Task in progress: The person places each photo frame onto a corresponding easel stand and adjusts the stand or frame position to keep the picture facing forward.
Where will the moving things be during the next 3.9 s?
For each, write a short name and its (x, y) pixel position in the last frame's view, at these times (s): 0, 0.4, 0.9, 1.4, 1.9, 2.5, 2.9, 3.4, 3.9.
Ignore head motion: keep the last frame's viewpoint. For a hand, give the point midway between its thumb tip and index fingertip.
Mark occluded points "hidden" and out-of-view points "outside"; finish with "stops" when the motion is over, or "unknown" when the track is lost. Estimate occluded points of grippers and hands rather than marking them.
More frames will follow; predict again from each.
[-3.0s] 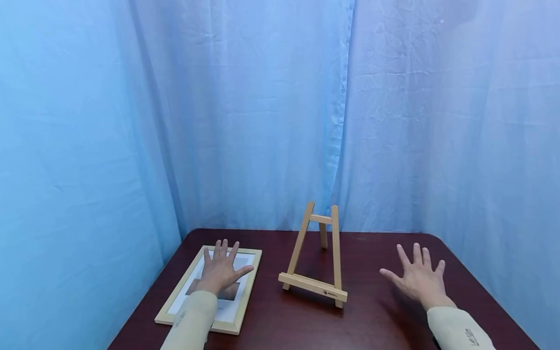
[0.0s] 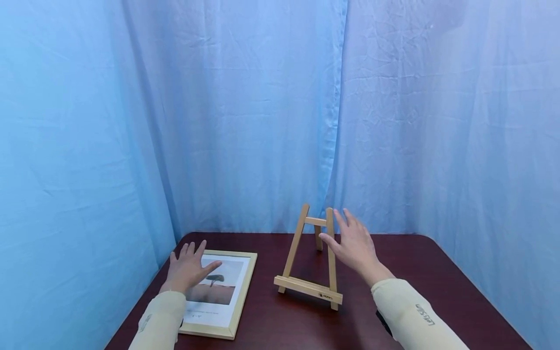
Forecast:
right hand: (331, 221) (320, 222) (309, 226) (300, 233) (294, 241) (285, 252) (279, 257) (269, 267) (264, 275)

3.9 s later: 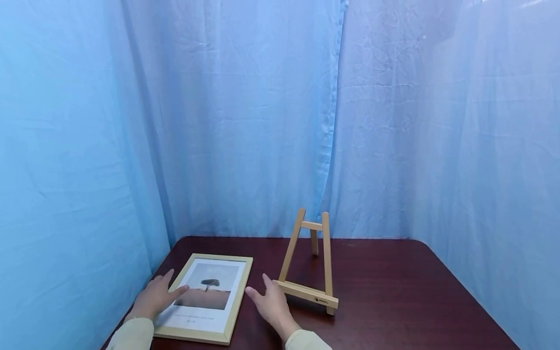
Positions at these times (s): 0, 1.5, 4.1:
left hand: (186, 276) (178, 284) unknown
right hand: (260, 279) (248, 293) (249, 300)

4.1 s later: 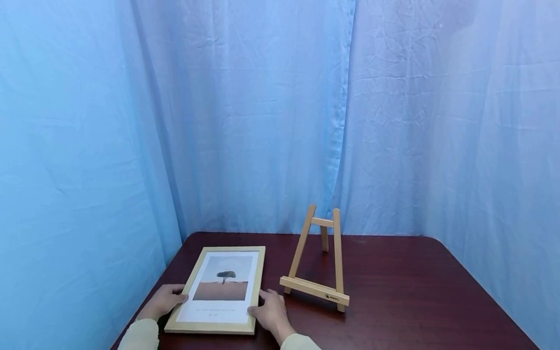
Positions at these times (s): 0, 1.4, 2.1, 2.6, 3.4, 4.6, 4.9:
wooden photo frame with tree picture: (222, 286) (226, 255) (230, 241) (236, 233) (244, 226) (255, 221) (257, 220)
right hand: (259, 296) (265, 272) (271, 257) (277, 248) (286, 244) (297, 241) (299, 241)

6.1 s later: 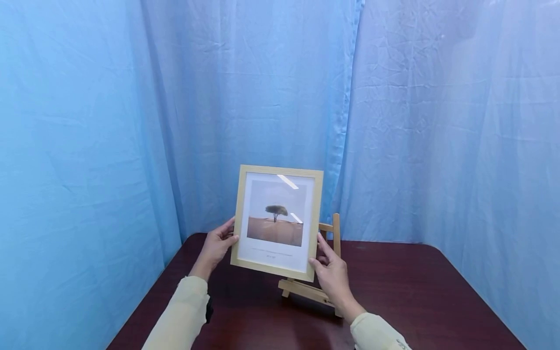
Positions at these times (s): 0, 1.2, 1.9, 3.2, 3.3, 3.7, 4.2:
wooden photo frame with tree picture: (277, 222) (292, 222) (302, 223) (316, 232) (316, 233) (319, 236) (318, 241)
left hand: (242, 225) (256, 225) (266, 226) (279, 232) (280, 233) (282, 236) (283, 240)
right hand: (318, 244) (334, 246) (343, 249) (357, 258) (357, 259) (359, 263) (359, 266)

